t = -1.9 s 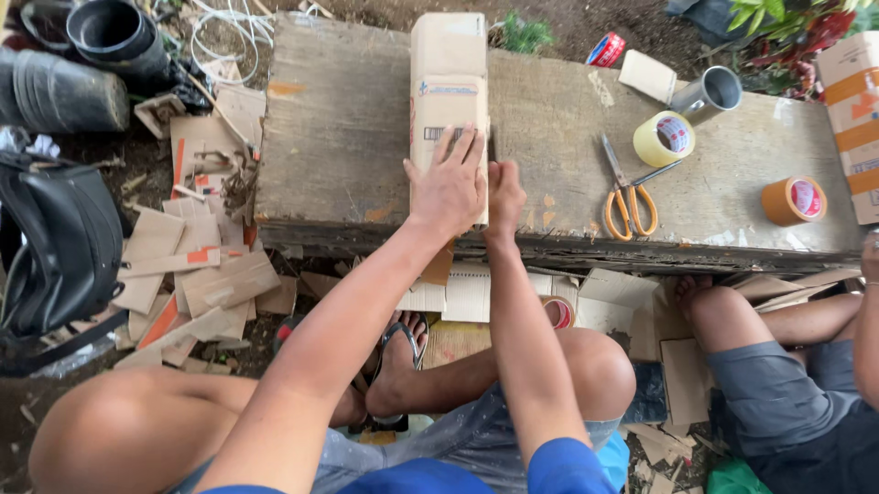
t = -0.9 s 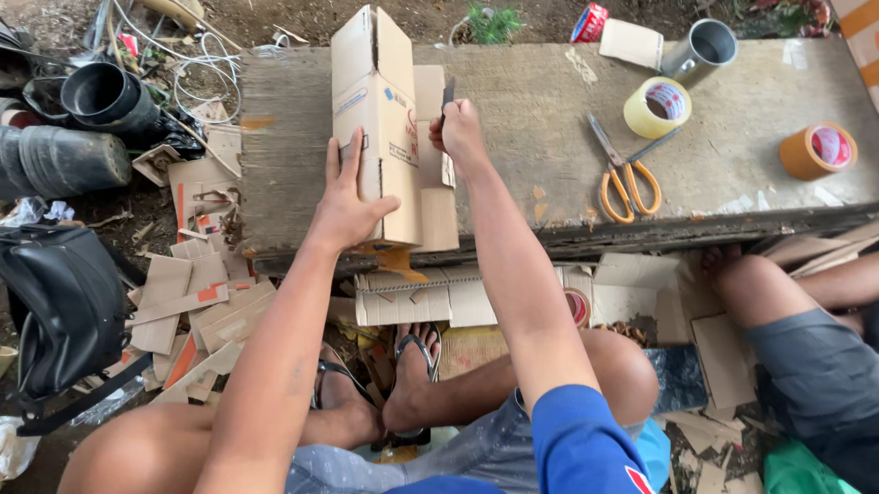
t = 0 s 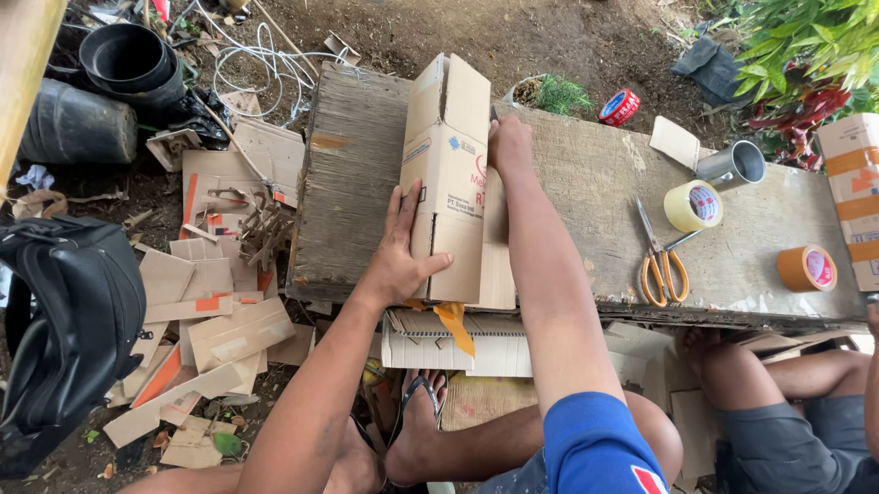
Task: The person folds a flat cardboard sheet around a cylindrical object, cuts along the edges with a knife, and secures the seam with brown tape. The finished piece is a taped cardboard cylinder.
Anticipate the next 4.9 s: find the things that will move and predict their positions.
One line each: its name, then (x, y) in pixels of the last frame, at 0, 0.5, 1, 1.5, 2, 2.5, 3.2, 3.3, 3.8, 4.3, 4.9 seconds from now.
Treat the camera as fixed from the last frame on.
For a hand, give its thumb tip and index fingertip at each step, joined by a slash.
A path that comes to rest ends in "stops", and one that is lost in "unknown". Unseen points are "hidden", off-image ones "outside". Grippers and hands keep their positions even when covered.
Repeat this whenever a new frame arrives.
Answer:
folded cardboard wrap: (446, 178) (444, 182) (454, 183) (454, 198) (450, 198) (454, 189) stops
small knife blade: (494, 115) (491, 131) (497, 180) (507, 250) (518, 321) (535, 298) (525, 133) (513, 131) (513, 127) (510, 180) hidden
cardboard offcut strip: (497, 240) (497, 240) (497, 240) (497, 240) (497, 240) (506, 224) (516, 237) stops
right hand: (494, 121)/(495, 130) (492, 138)/(499, 146) (494, 186)/(498, 196) (483, 268)/(489, 273) (520, 336)/(508, 349) (503, 292)/(508, 297) (520, 142)/(510, 150) (516, 133)/(513, 140) (511, 139)/(514, 146) (511, 188)/(511, 193) (490, 298)/(494, 302)

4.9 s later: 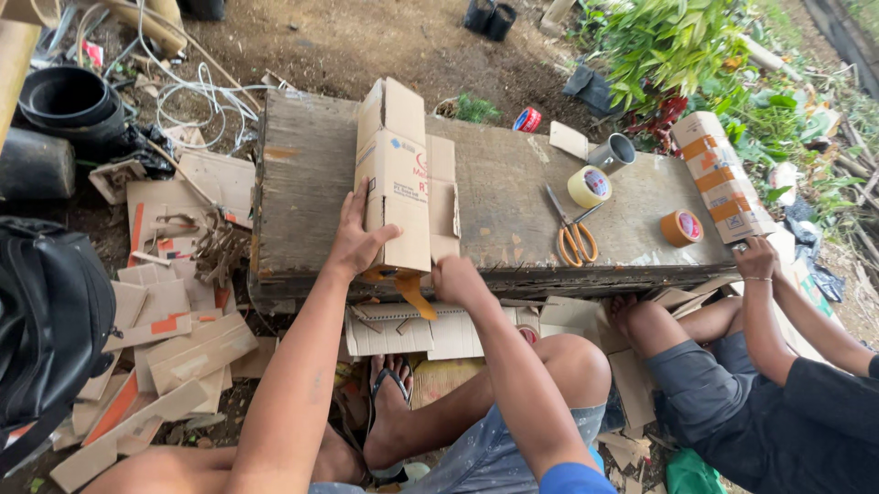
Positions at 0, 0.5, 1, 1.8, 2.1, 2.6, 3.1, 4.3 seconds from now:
folded cardboard wrap: (393, 176) (403, 177) (403, 176) (387, 177) (388, 181) (388, 182) (389, 176) (355, 180)
small knife blade: hidden hidden hidden hidden hidden (493, 194) (507, 225) (507, 225)
cardboard offcut strip: (444, 206) (444, 206) (444, 206) (461, 180) (549, 123) (360, 219) (185, 309) (185, 309)
left hand: (396, 234)/(362, 179) (402, 230)/(369, 173) (400, 228)/(367, 172) (379, 233)/(349, 177) (382, 236)/(349, 181) (383, 236)/(352, 182) (384, 232)/(351, 181) (394, 239)/(365, 213)
right hand: (435, 274)/(439, 279) (550, 107)/(546, 116) (707, 55)/(691, 55) (510, 228)/(509, 235) (573, 227)/(571, 223) (493, 205)/(488, 207) (414, 224)/(398, 252) (395, 225)/(408, 198)

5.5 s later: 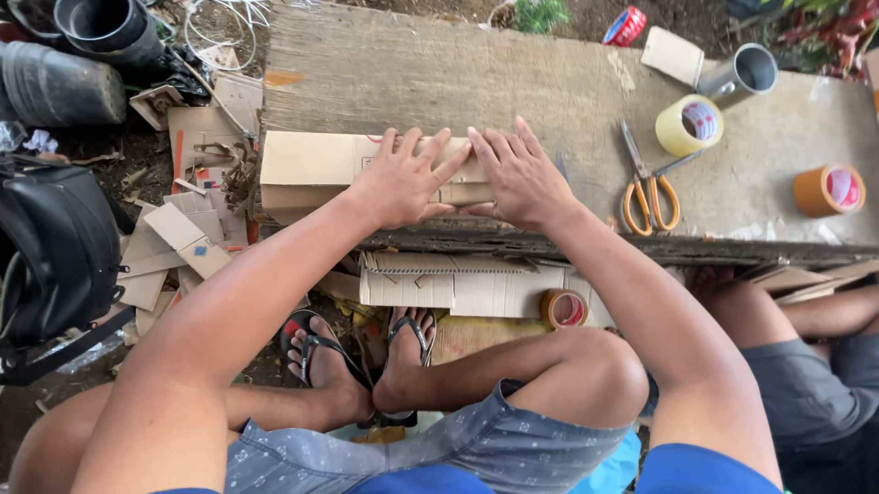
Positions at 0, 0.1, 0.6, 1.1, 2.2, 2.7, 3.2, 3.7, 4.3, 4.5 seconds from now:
folded cardboard wrap: (378, 176) (381, 175) (387, 167) (374, 165) (378, 163) (411, 174) (418, 180) stops
brown tape roll: (564, 309) (564, 309) (564, 309) (564, 309) (568, 322) (566, 152) (479, 104) (465, 115) stops
left hand: (451, 208)/(468, 145) (452, 207)/(471, 149) (459, 211)/(475, 158) (450, 207)/(467, 171) (438, 202)/(456, 168) (467, 206)/(469, 184) (431, 126)/(429, 115) (413, 100)/(439, 93) (426, 95)/(440, 79) (421, 95)/(431, 81)
right hand: (463, 214)/(476, 123) (463, 220)/(477, 123) (466, 213)/(496, 132) (500, 286)/(515, 266) (552, 336)/(563, 324) (570, 206)/(575, 171) (475, 129)/(490, 94) (468, 143)/(466, 117) stops

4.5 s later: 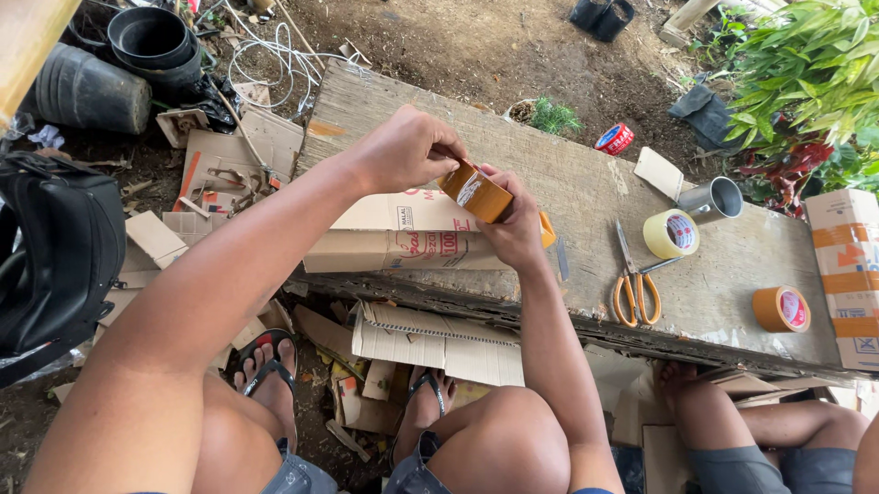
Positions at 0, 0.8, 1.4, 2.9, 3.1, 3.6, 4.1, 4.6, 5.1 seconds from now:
brown tape roll: (477, 192) (479, 196) (472, 199) (464, 182) (462, 180) stops
left hand: (450, 167)/(461, 156) (460, 180)/(472, 176) (454, 169)/(459, 171) (439, 195)/(441, 165) (443, 193)/(445, 157) (443, 195)/(442, 151) (447, 200)/(445, 148) (455, 189)/(451, 159) (453, 187)/(452, 160)
right hand: (476, 216)/(480, 195) (474, 216)/(479, 196) (467, 213)/(475, 199) (457, 212)/(457, 188) (455, 210)/(457, 184) (454, 214)/(452, 185) stops

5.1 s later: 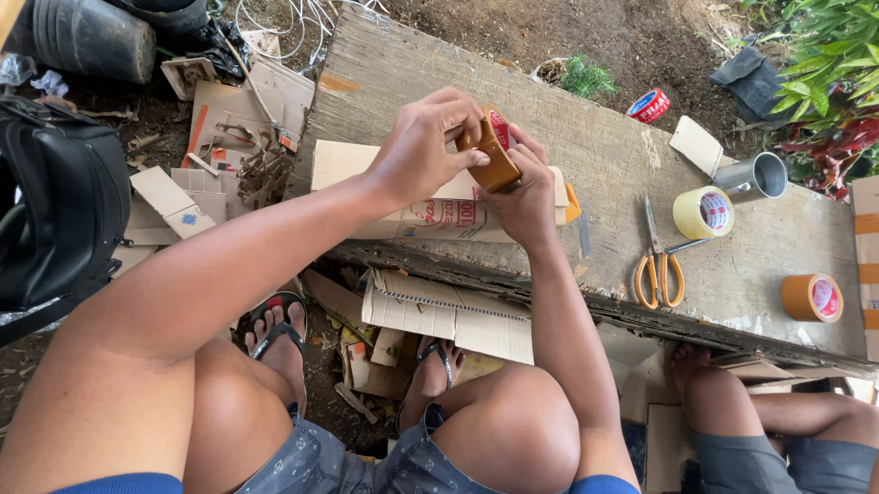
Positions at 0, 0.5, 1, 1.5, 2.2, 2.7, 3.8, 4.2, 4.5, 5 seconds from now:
folded cardboard wrap: (434, 202) (434, 202) (434, 202) (434, 202) (422, 189) (421, 195) (421, 199) (425, 192) stops
brown tape roll: (489, 148) (486, 155) (491, 157) (510, 150) (523, 151) (522, 161) (539, 176) (544, 181) (534, 219) (499, 282)
left hand: (484, 157)/(484, 127) (480, 129)/(483, 122) (477, 131)/(472, 134) (514, 119)/(502, 113) (511, 144)/(513, 146) (510, 161)/(516, 160) (511, 234)/(500, 150) (505, 241)/(501, 166) (503, 237)/(498, 178) (501, 235)/(520, 182)
right hand: (476, 189)/(480, 158) (475, 192)/(482, 167) (473, 191)/(484, 168) (472, 175)/(491, 167) (512, 175)/(510, 172) (530, 180)/(517, 180) (560, 173)/(552, 157) (563, 165)/(542, 162) (567, 181)/(544, 205) (526, 251)/(509, 258)

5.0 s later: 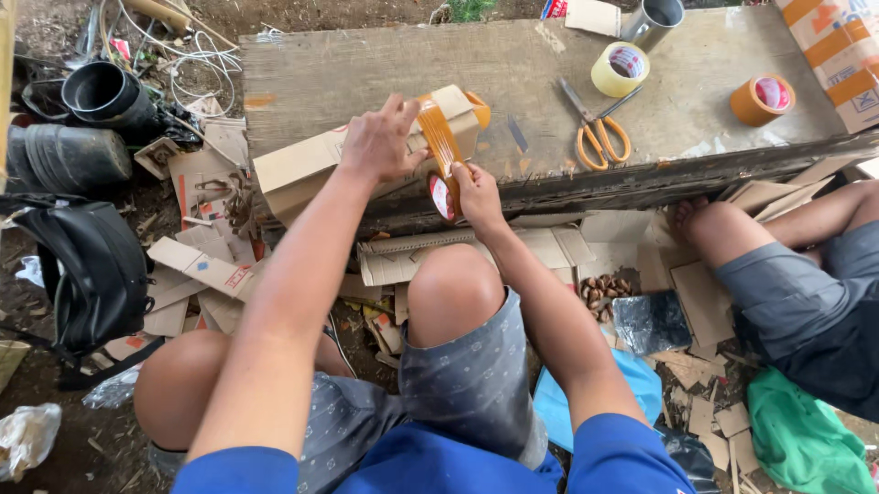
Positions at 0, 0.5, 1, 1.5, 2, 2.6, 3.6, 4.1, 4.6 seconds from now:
folded cardboard wrap: (364, 155) (364, 139) (368, 145) (360, 117) (347, 118) (350, 112) (377, 175) (366, 154) (372, 155)
brown tape roll: (449, 193) (450, 173) (446, 134) (427, 101) (420, 108) (424, 156) (455, 150) (442, 112) (453, 124)
left hand: (425, 151)/(417, 101) (425, 134)/(429, 93) (412, 106)/(400, 77) (403, 154)/(387, 64) (395, 146)/(385, 57) (400, 142)/(383, 57) (430, 130)/(425, 113) (427, 168)/(406, 103) (422, 169)/(410, 99)
right hand: (455, 156)/(447, 170) (456, 146)/(446, 163) (456, 112)/(440, 120) (439, 75)/(424, 83) (435, 79)/(422, 92) (433, 136)/(424, 150) (465, 118)/(449, 131) (452, 79)/(440, 99) (459, 81)/(452, 102)

